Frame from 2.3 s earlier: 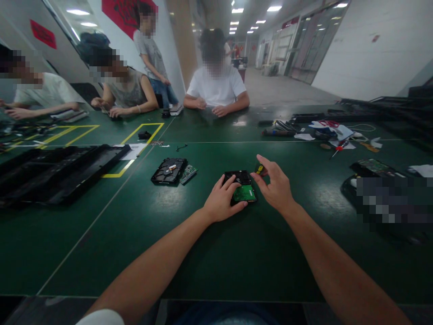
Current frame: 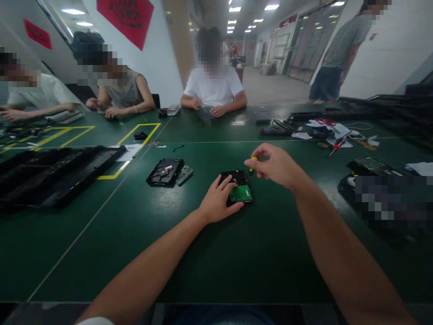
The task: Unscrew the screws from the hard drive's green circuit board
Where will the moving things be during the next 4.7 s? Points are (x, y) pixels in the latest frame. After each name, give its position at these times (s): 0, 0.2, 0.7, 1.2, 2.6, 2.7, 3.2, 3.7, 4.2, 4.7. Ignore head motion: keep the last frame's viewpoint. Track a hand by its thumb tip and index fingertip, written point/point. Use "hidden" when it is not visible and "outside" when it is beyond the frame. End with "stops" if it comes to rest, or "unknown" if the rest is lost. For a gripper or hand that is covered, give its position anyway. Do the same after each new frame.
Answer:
small black and yellow screwdriver: (252, 167) (250, 168) (252, 166) (253, 167) (254, 165) (253, 163) (249, 156) (258, 153) (255, 149) (256, 150)
left hand: (242, 205)/(238, 186) (242, 205)/(238, 185) (242, 205)/(238, 185) (242, 205)/(238, 185) (240, 206)/(238, 185) (240, 205)/(239, 185) (243, 197)/(241, 179) (242, 195)/(241, 176) (241, 191)/(241, 174) (242, 191)/(241, 173)
right hand: (244, 161)/(252, 159) (248, 159)/(245, 158) (246, 160)/(255, 157) (248, 158)/(247, 160) (251, 154)/(252, 154) (254, 154)/(249, 154) (249, 148)/(243, 148) (256, 144)/(255, 146) stops

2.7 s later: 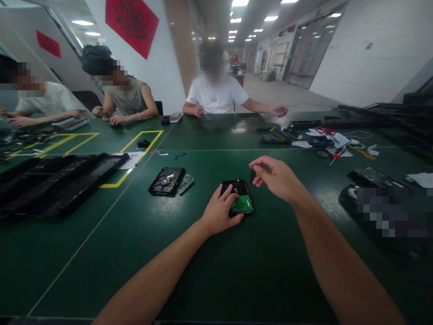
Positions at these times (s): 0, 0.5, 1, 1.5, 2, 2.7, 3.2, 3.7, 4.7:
small black and yellow screwdriver: (253, 176) (249, 169) (258, 166) (256, 161) stops
left hand: (241, 216)/(239, 195) (243, 208)/(241, 189) (243, 206)/(241, 186) (242, 202)/(241, 184) (242, 201)/(241, 184) (245, 198)/(242, 182) stops
right hand: (254, 168)/(249, 167) (249, 161)/(243, 161) (256, 157)/(255, 158) (255, 154)/(256, 156) (255, 155)/(256, 156) (258, 157)/(255, 155) (257, 155)/(253, 155) (258, 154)/(258, 155) (256, 157)/(259, 156)

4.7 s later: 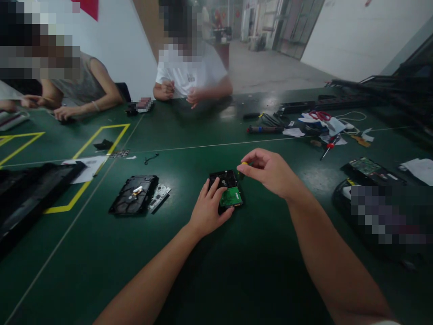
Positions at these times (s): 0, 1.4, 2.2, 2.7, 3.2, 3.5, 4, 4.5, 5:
right hand: (238, 167)/(242, 164) (237, 162)/(237, 162) (242, 159)/(234, 159) (237, 160)/(236, 163) (239, 162)/(235, 161) (236, 164)/(238, 160) (237, 165)/(232, 165) (232, 170)/(245, 168) (237, 166)/(226, 161)

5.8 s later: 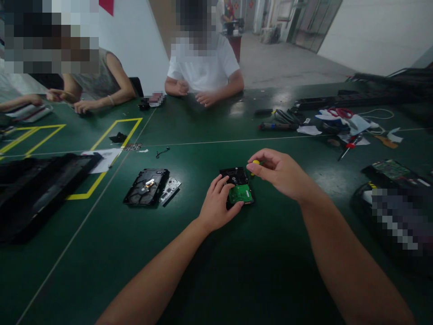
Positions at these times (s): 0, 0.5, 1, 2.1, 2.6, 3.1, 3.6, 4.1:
right hand: (247, 165)/(249, 164) (252, 162)/(247, 161) (250, 161)/(253, 159) (257, 158)/(249, 160) (255, 160)/(251, 160) (248, 162)/(258, 160) (250, 163)/(253, 162) (252, 160)/(251, 161)

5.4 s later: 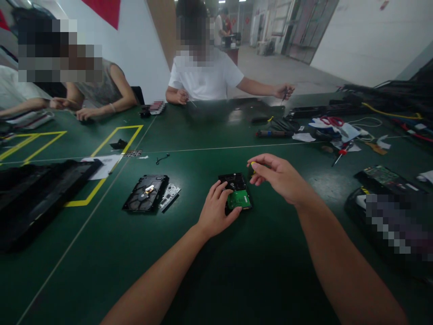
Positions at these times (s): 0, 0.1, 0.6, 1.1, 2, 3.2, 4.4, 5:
right hand: (250, 165)/(248, 164) (248, 166)/(249, 168) (252, 165)/(246, 166) (246, 169)/(252, 167) (258, 174)/(250, 168) (252, 167)/(251, 164) (251, 163)/(248, 164) (251, 168)/(247, 166)

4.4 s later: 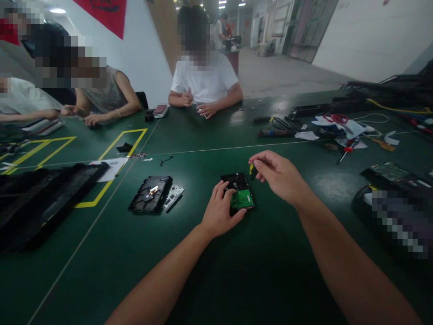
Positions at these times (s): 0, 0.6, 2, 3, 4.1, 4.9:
right hand: (252, 161)/(250, 163) (252, 167)/(248, 165) (250, 165)/(251, 164) (248, 169)/(246, 171) (248, 167)/(253, 166) (247, 166)/(255, 166)

